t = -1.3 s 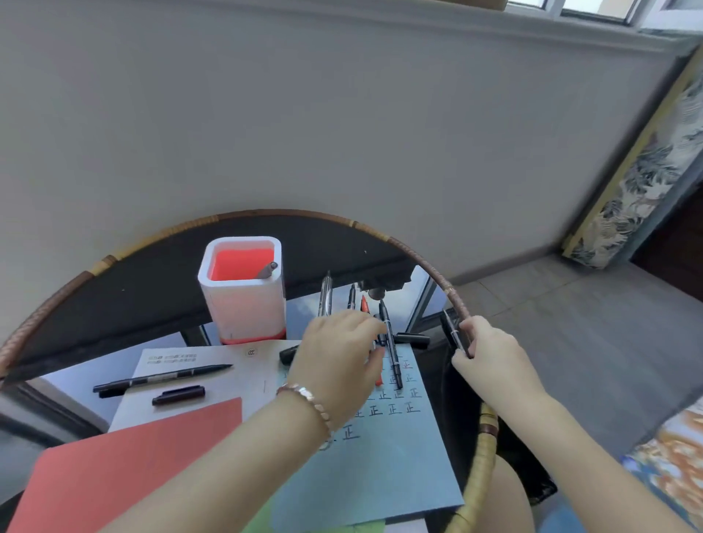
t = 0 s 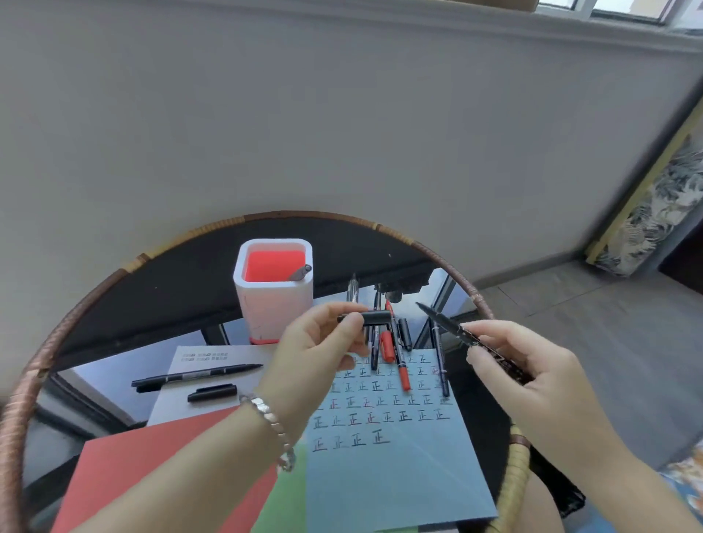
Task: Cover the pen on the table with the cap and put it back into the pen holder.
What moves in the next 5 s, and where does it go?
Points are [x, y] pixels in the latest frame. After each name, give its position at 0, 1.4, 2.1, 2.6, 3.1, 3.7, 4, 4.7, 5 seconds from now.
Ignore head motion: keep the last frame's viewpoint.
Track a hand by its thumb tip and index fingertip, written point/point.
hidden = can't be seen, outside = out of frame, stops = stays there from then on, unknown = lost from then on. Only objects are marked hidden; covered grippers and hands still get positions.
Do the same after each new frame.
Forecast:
slim black marker pen: [475, 343] [387, 371] [248, 225] [254, 272] stops
slim black marker pen: [438, 354] [438, 354] [489, 338] [477, 333] [491, 365] [403, 358] [350, 379] [365, 394] [374, 396]
slim black pen cap: [367, 319] [343, 362] [216, 222] [248, 269] stops
slim black pen cap: [404, 334] [404, 334] [404, 334] [404, 334] [356, 332] [275, 330] [241, 356] [292, 376] [318, 384]
left hand: [359, 314]/[374, 311] [337, 359]/[344, 339] [233, 217]/[228, 194] [367, 306]/[376, 280] [426, 335]/[426, 299] [279, 317]/[288, 305] [240, 349]/[249, 344] [305, 373]/[302, 369] [339, 390]/[329, 377]
right hand: [457, 351]/[451, 337] [354, 387]/[348, 365] [491, 365]/[480, 340] [476, 352]/[455, 336] [481, 374]/[473, 369] [400, 367]/[380, 350] [340, 404]/[325, 372] [358, 410]/[343, 383] [356, 401]/[352, 376]

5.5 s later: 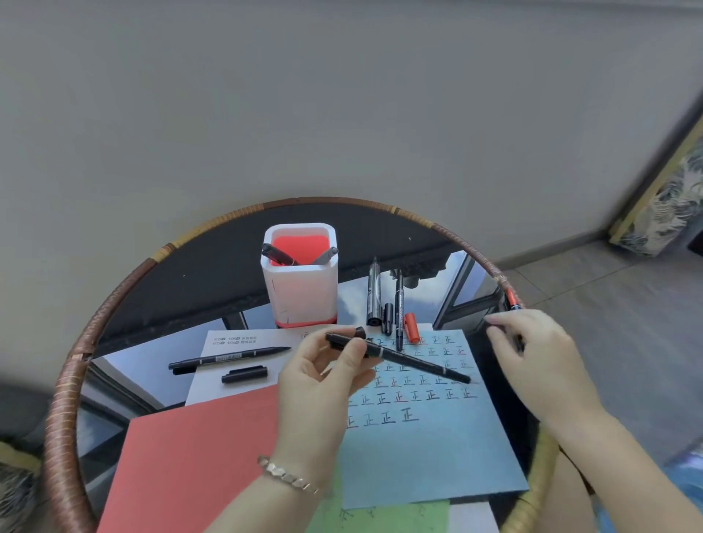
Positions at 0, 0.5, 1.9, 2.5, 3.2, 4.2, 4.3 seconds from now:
slim black marker pen: [401, 358] [255, 236] [280, 253] stops
red marker pen: [515, 309] [465, 316] [464, 346] [400, 380] [399, 398] [365, 362] [327, 318]
slim black marker pen: [399, 311] [399, 311] [399, 311] [399, 311] [399, 311] [505, 321] [486, 321]
slim black pen cap: [354, 345] [222, 242] [275, 250] stops
red pen cap: [412, 327] [412, 327] [319, 319] [291, 357] [333, 387] [320, 350] [276, 310]
left hand: [361, 339]/[364, 329] [241, 236]/[227, 212] [323, 297]/[328, 288] [285, 348]/[302, 341] [358, 397]/[356, 379] [343, 349]/[340, 332] [303, 295]/[284, 269]
right hand: [493, 326]/[481, 319] [476, 338]/[455, 308] [461, 360]/[453, 342] [404, 397]/[384, 374] [381, 405]/[373, 381] [521, 343]/[511, 320] [495, 341]/[482, 315]

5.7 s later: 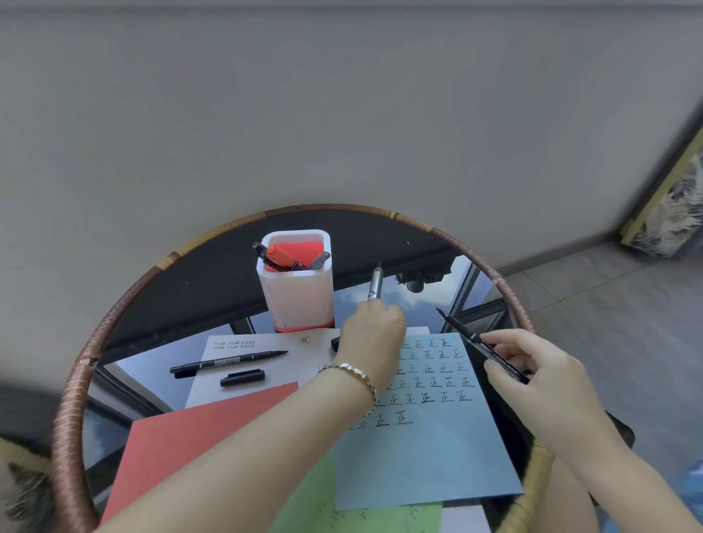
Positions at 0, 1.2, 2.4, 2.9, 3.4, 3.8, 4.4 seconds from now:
slim black marker pen: [483, 347] [391, 382] [364, 384] [219, 205] [301, 255] stops
thick black marker: [376, 286] [376, 286] [376, 286] [369, 289] [427, 326] [427, 340] [390, 374]
slim black pen cap: hidden [294, 368] [319, 366] [189, 202] [300, 253] stops
thick black marker cap: [335, 344] [335, 344] [335, 344] [335, 344] [335, 344] [354, 338] [297, 368]
left hand: [374, 325]/[388, 318] [294, 365]/[302, 357] [323, 367]/[323, 343] [207, 200]/[188, 175] [303, 297]/[310, 276] [352, 332]/[353, 321] [294, 367]/[304, 359]
right hand: [483, 362]/[471, 344] [402, 396]/[377, 368] [360, 392]/[349, 379] [374, 302]/[380, 287] [445, 338]/[419, 323] [442, 347]/[417, 337] [371, 398]/[380, 366]

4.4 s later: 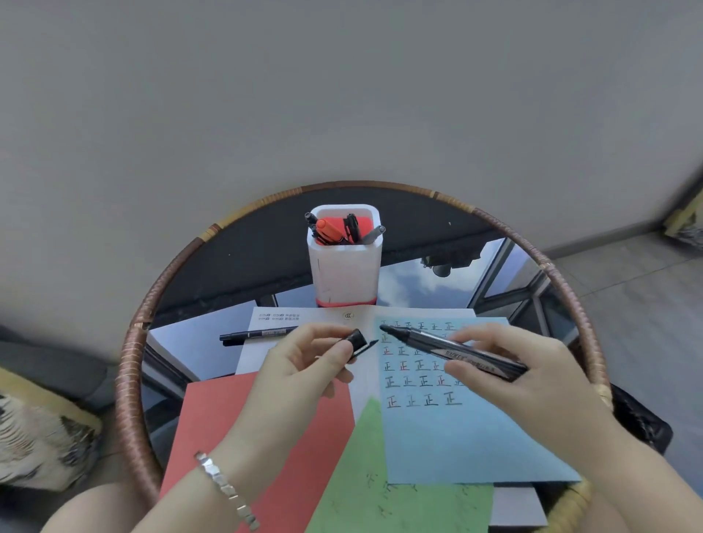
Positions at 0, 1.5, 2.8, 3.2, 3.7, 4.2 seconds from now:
thick black marker: [454, 352] [486, 345] hidden hidden hidden hidden
slim black marker pen: [266, 333] [266, 333] [271, 332] [222, 312] [213, 328] [350, 363]
thick black marker cap: [353, 342] [423, 324] hidden hidden hidden hidden
slim black pen cap: [287, 349] [287, 349] [287, 349] [283, 350] [329, 320] [458, 312]
left hand: [349, 340]/[361, 332] [455, 304]/[444, 331] [251, 334]/[259, 322] [203, 325]/[212, 332] [238, 336]/[249, 343] [352, 370]/[360, 377]
right hand: [432, 375]/[443, 343] [484, 352]/[459, 328] [384, 339]/[367, 334] [302, 338]/[285, 329] [328, 329]/[307, 297] [451, 305]/[446, 301]

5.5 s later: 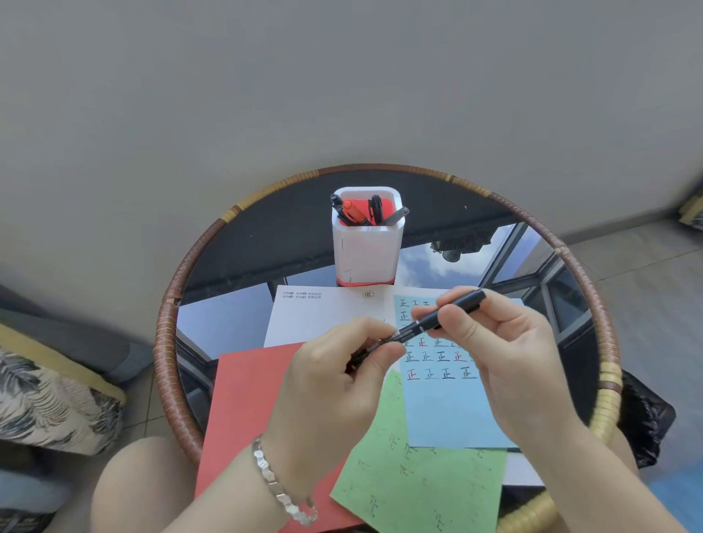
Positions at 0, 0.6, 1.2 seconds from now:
slim black marker pen: [403, 334] [395, 286] hidden
slim black pen cap: [453, 309] [432, 282] hidden
left hand: [407, 343]/[406, 350] [379, 292]/[386, 301] [361, 219]/[347, 178]
right hand: [451, 317]/[433, 308] [419, 280]/[420, 282] [390, 194]/[387, 199]

